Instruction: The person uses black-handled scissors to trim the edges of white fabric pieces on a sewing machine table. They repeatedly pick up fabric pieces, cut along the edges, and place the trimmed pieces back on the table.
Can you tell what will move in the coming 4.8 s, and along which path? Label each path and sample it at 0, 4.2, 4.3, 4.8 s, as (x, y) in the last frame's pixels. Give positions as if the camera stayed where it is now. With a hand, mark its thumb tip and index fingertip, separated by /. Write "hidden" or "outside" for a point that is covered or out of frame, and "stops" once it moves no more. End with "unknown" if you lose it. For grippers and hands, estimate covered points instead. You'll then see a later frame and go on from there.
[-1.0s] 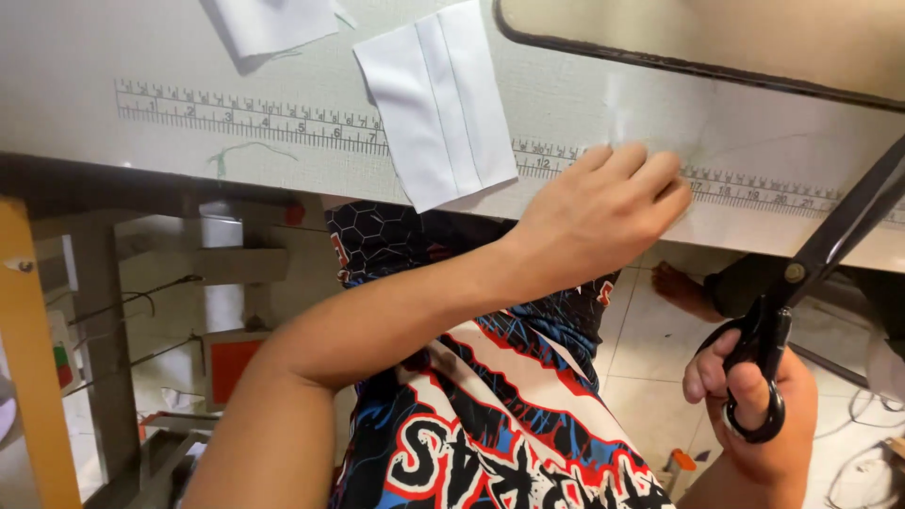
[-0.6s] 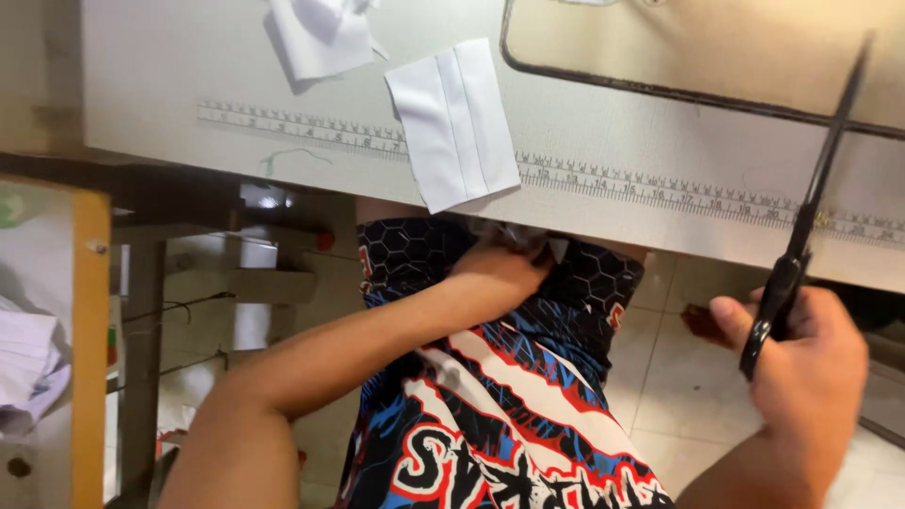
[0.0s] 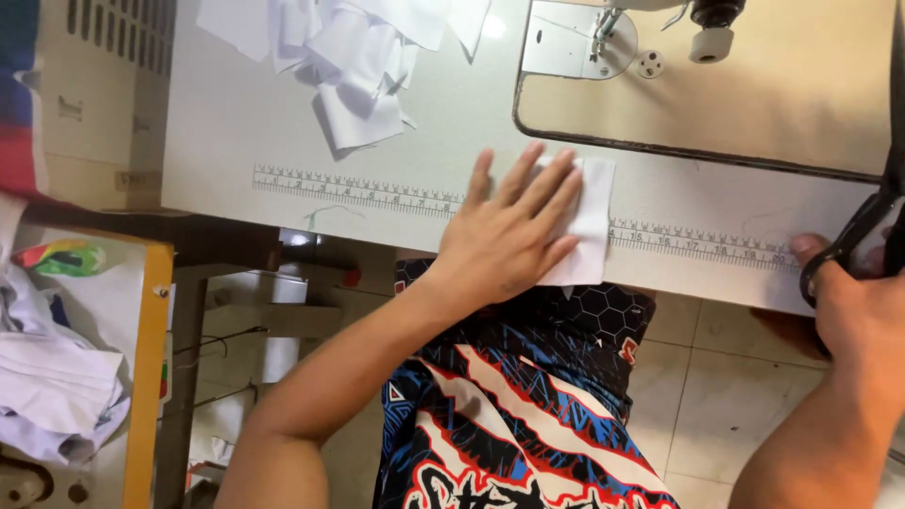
black-handled scissors: (891, 191) (897, 134) stops
white pleated fabric piece: (566, 219) (565, 86) stops
left hand: (578, 242)/(581, 169) (591, 124)/(583, 77) (586, 128)/(582, 87) (568, 146)/(572, 107)

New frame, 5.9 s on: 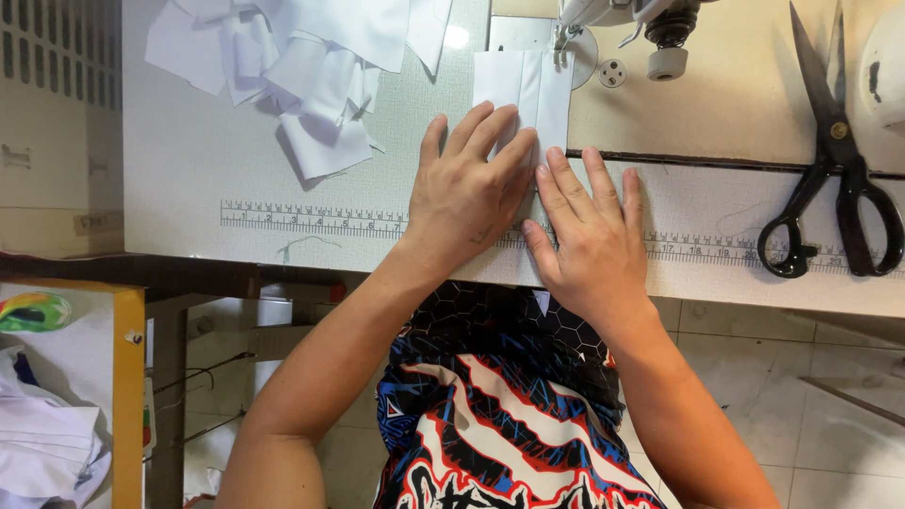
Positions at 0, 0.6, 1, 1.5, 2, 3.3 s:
white pleated fabric piece: (525, 112) (524, 108) (524, 100) (524, 84) (528, 70) (537, 45)
left hand: (527, 169)/(532, 133) (526, 162)/(532, 130) (525, 152)/(528, 126) (528, 139)/(531, 111) (530, 125)/(529, 103) (534, 80)/(536, 54)
right hand: (524, 223)/(541, 170) (525, 220)/(541, 166) (534, 205)/(542, 157) (535, 193)/(543, 141) (536, 182)/(546, 126) (541, 142)/(559, 90)

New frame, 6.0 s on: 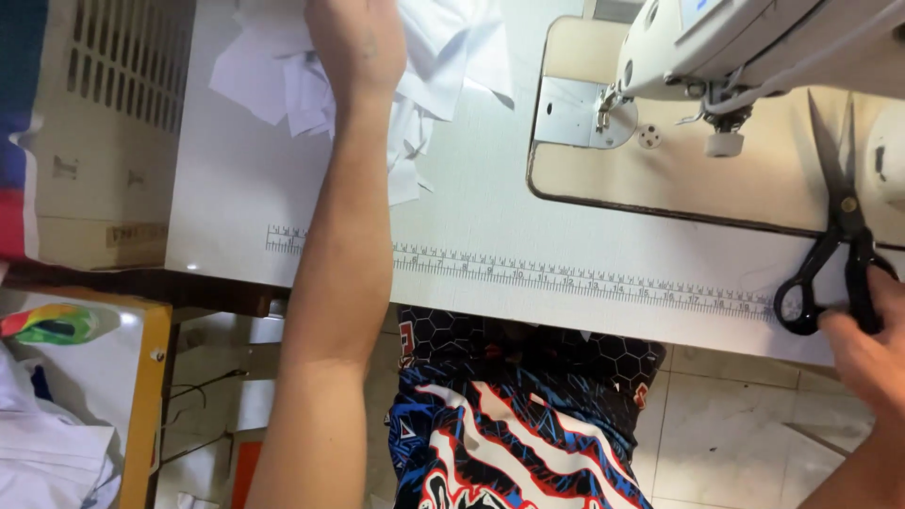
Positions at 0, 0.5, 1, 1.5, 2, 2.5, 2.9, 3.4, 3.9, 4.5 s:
black-handled scissors: (848, 215) (836, 252) (534, 255) (480, 137) (473, 134) (711, 301) (784, 272) (782, 262) stops
white pleated fabric piece: (424, 21) (420, 26) (427, 37) (429, 19) (422, 5) (584, 183) (601, 185) (612, 181) (612, 174) (612, 171)
left hand: outside outside outside outside outside (586, 168)/(586, 127) (598, 221)/(596, 171) (622, 214)/(610, 161) (625, 203)/(610, 154) (629, 202)/(610, 153)
right hand: (828, 307)/(840, 282) (828, 333)/(828, 311) (629, 350)/(571, 316) (557, 208)/(501, 221) (532, 216)/(509, 218) (732, 397)/(714, 370) (767, 353)/(786, 333) (786, 337)/(793, 325) stops

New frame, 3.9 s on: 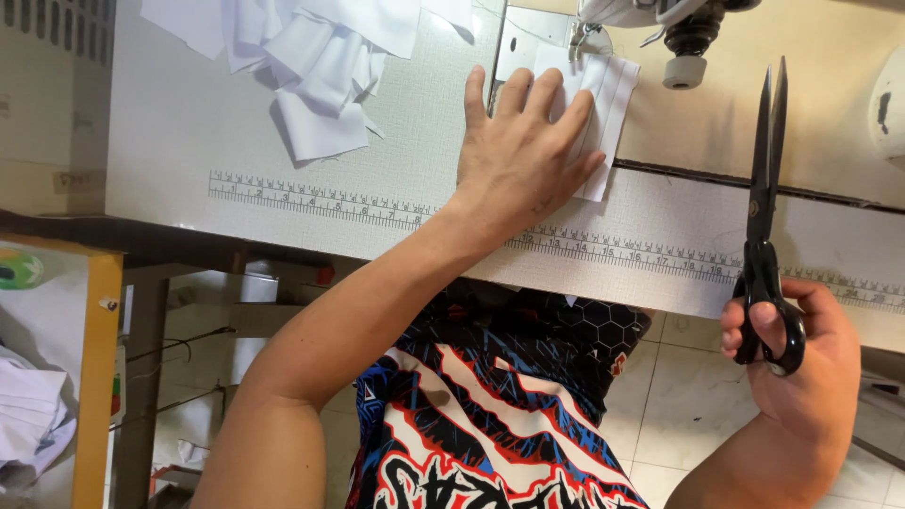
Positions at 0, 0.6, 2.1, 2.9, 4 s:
black-handled scissors: (759, 223) (761, 223) (786, 165) (778, 186) (778, 186)
white pleated fabric piece: (583, 122) (583, 119) (577, 116) (585, 126) (588, 88)
left hand: (597, 156)/(580, 98) (600, 154)/(581, 97) (615, 244)/(600, 164) (576, 232)/(586, 142) (544, 173)/(556, 107)
right hand: (760, 305)/(776, 295) (760, 300)/(774, 294) (747, 256)/(798, 243) (558, 213)/(594, 128) (582, 185)/(582, 112)

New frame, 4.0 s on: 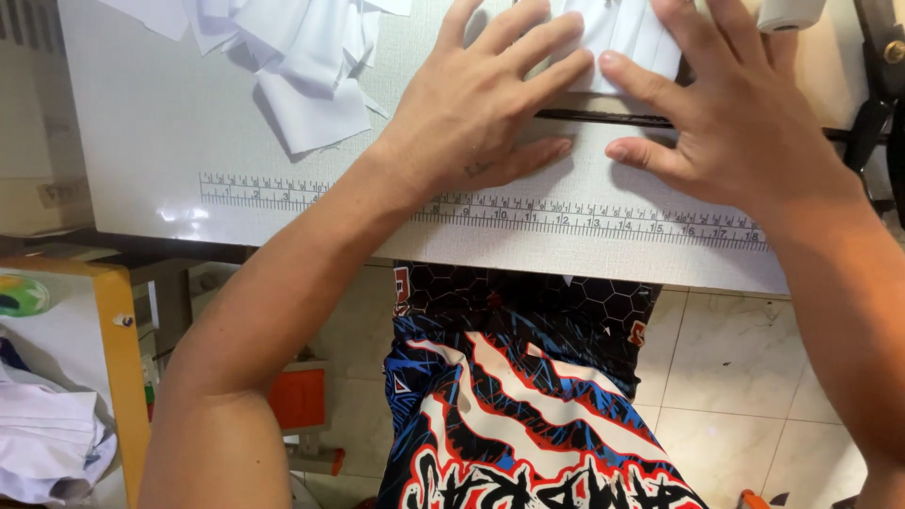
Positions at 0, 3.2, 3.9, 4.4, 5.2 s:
black-handled scissors: (888, 64) (517, 84) (546, 152) (887, 162) outside
white pleated fabric piece: (619, 31) hidden hidden (621, 119) (616, 137)
right hand: (613, 151)/(611, 61) (644, 166)/(509, 181) (636, 252)/(567, 230) (815, 260)/(855, 253) (623, 167)/(644, 93)

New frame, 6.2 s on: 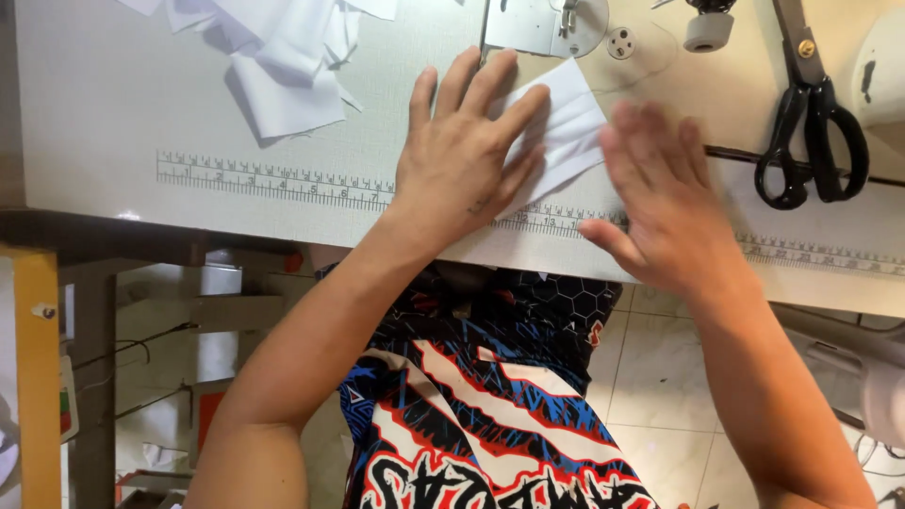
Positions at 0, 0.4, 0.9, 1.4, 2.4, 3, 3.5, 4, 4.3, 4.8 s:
black-handled scissors: (806, 61) (806, 61) (819, 99) (665, 276) (644, 253) (635, 209) (632, 195) (634, 194) (633, 187) (631, 181)
white pleated fabric piece: (544, 139) (561, 104) (571, 92) (563, 92) stops
left hand: (540, 150)/(541, 92) (565, 135)/(578, 85) (569, 130)/(587, 75) (559, 138)/(579, 78) stops
right hand: (595, 221)/(621, 117) (789, 154)/(833, 104) (786, 215)/(805, 192) (759, 387)/(705, 372) (691, 355)/(669, 343) (680, 309)/(644, 294) (663, 291)/(652, 283) (674, 286)/(644, 285) (660, 277)/(653, 274) (675, 271)/(641, 273)

